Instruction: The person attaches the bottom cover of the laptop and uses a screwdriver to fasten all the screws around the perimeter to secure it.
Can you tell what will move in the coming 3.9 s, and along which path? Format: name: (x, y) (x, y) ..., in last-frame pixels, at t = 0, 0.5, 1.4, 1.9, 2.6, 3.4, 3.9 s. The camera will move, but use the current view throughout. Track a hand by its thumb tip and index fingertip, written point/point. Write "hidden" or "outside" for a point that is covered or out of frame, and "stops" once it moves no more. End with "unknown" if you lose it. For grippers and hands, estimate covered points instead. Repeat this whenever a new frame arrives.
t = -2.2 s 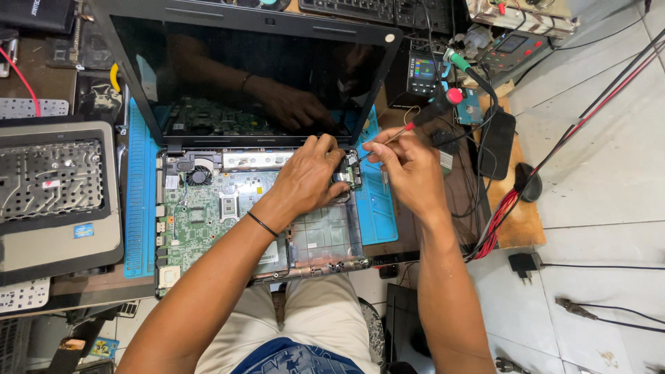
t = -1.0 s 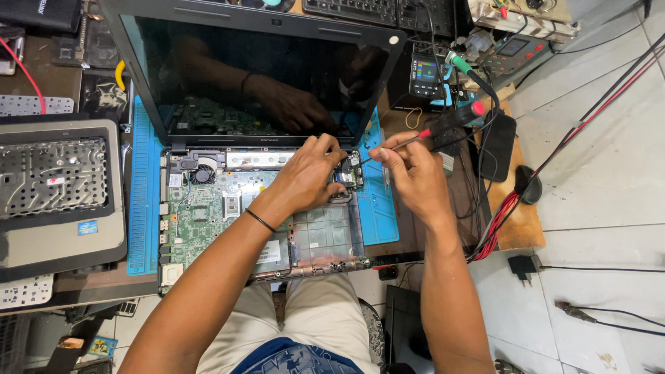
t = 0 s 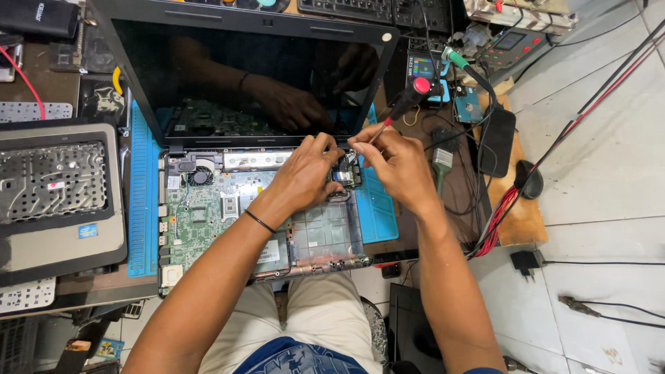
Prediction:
red and black screwdriver: (389, 122) (401, 126) (367, 172) stops
silver tweezers: (396, 205) (396, 205) hidden hidden (447, 174) (356, 226) (351, 219)
left hand: (340, 188)/(340, 156) (336, 173)/(340, 153) (315, 155)/(319, 152) (317, 174)/(320, 174) (321, 174)/(324, 176) stops
right hand: (353, 144)/(353, 143) (363, 148)/(360, 148) (371, 198)/(377, 181) (384, 175)/(387, 168) (473, 242)/(460, 173) (352, 214)/(343, 212) (349, 204)/(340, 208)

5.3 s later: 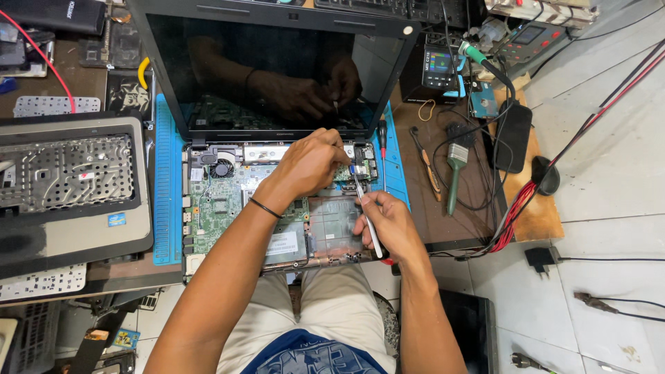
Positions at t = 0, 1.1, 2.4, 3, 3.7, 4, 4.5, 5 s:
silver tweezers: (367, 213) (359, 192) (364, 212) (372, 195) (365, 199) (365, 200) (417, 176) (410, 166)
left hand: (334, 162)/(344, 166) (335, 163)/(344, 166) (335, 163)/(340, 166) (338, 166)/(341, 168) (344, 166)/(339, 157) (349, 169)/(342, 157) (348, 166)/(344, 161) (353, 170)/(339, 159)
right hand: (364, 199)/(357, 202) (358, 195)/(356, 199) (359, 195)/(355, 199) (372, 197)/(368, 198) (374, 205)/(360, 172) (376, 206)/(359, 173) (417, 182)/(421, 173) (410, 175)/(418, 163)

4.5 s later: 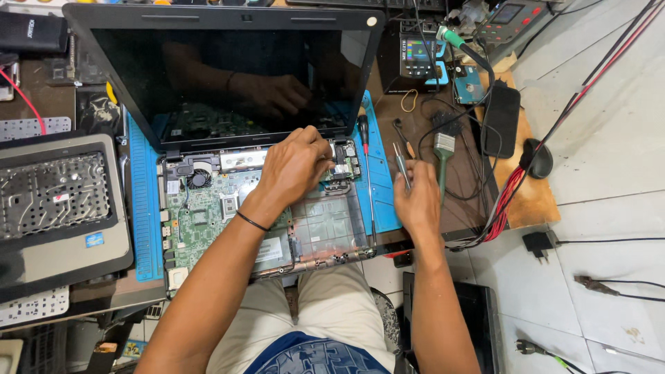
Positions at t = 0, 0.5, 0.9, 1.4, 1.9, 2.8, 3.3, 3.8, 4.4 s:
red and black screwdriver: (368, 166) (368, 166) (369, 159) (383, 152) stops
silver laptop palmrest cover: (52, 213) (52, 213) (52, 213) (52, 213) (52, 213) (52, 213) (52, 213) (52, 213) outside
left hand: (328, 166)/(323, 162) (333, 169)/(318, 160) (336, 170)/(318, 162) (335, 168)/(318, 162) (326, 136)/(312, 141) (228, 101)/(226, 129) outside outside/(244, 364) outside
right hand: (402, 176)/(405, 166) (394, 169)/(401, 157) (368, 186)/(379, 195) (391, 179)/(397, 184) (365, 190)/(347, 171) (342, 194)/(350, 165) (341, 195)/(348, 167) (342, 198)/(347, 167) (336, 201)/(343, 168)

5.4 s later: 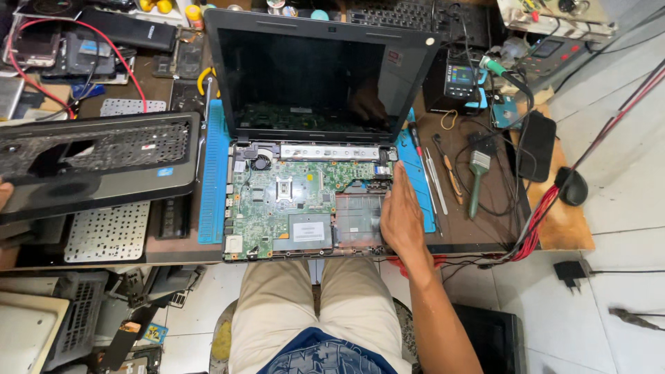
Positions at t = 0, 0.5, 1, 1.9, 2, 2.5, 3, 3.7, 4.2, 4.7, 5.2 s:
silver laptop palmrest cover: hidden hidden (153, 199) (324, 188) (324, 176) (337, 131) (319, 182) (315, 197) (312, 196) stops
right hand: (390, 195)/(397, 167) (389, 194)/(396, 166) (390, 194)/(396, 167) (392, 188)/(402, 162) (395, 190)/(404, 165) (396, 192)/(403, 168) (393, 201)/(398, 182) (422, 186)/(418, 172) (398, 196)/(403, 175) (397, 201)/(400, 179) (397, 204)/(398, 181)

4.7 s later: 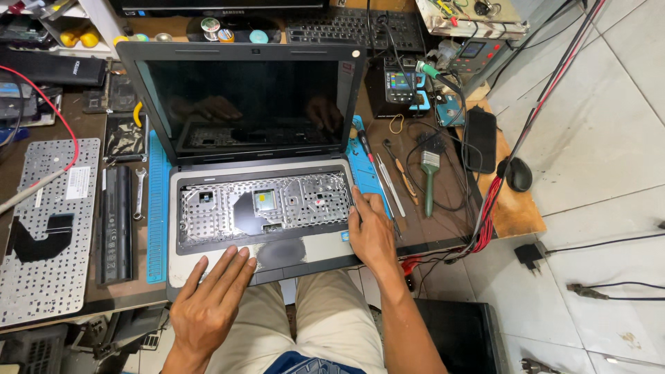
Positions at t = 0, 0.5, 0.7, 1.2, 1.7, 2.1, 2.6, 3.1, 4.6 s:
open laptop: (260, 157) (260, 157) (260, 157) (260, 157) (260, 157) (260, 157) (260, 157) (260, 157) (253, 184)
left hand: (229, 280)/(253, 258) (209, 296)/(251, 264) (221, 302)/(249, 274) (192, 200)/(171, 180) (190, 201)/(171, 177) (189, 201)/(173, 177) (188, 201)/(174, 177) (259, 274)/(250, 229) (312, 243)/(317, 231)
right hand: (354, 210)/(355, 188) (354, 214)/(354, 190) (354, 216)/(354, 191) (355, 182)/(355, 178) (351, 177)/(354, 180) (352, 179)/(356, 180) (351, 179)/(355, 180) (356, 243)/(360, 215) (357, 235)/(358, 222)

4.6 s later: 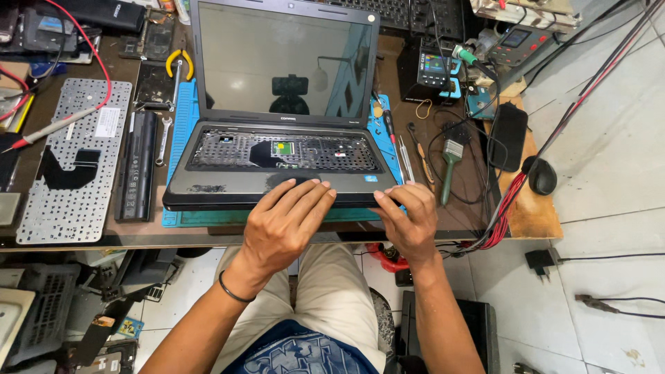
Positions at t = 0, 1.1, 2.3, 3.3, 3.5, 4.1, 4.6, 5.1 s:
silver laptop palmrest cover: (281, 164) (295, 161) (294, 179) (256, 163) (259, 171) (250, 179) (262, 185) (267, 187)
open laptop: (284, 122) (294, 122) (291, 120) (267, 113) (271, 124) (264, 131) (274, 129) (286, 127)
left hand: (329, 202)/(335, 192) (350, 200)/(350, 184) (343, 225)/(349, 212) (177, 187)/(207, 218) (188, 196)/(210, 223) (185, 208)/(213, 231) (195, 179)/(195, 195) (186, 145)/(185, 133)
right hand: (372, 206)/(375, 193) (392, 199)/(403, 188) (386, 212)/(356, 208) (269, 232)/(272, 220) (230, 221)/(222, 211) (215, 225)/(213, 222) (223, 241)/(219, 243) (214, 245)/(211, 222)

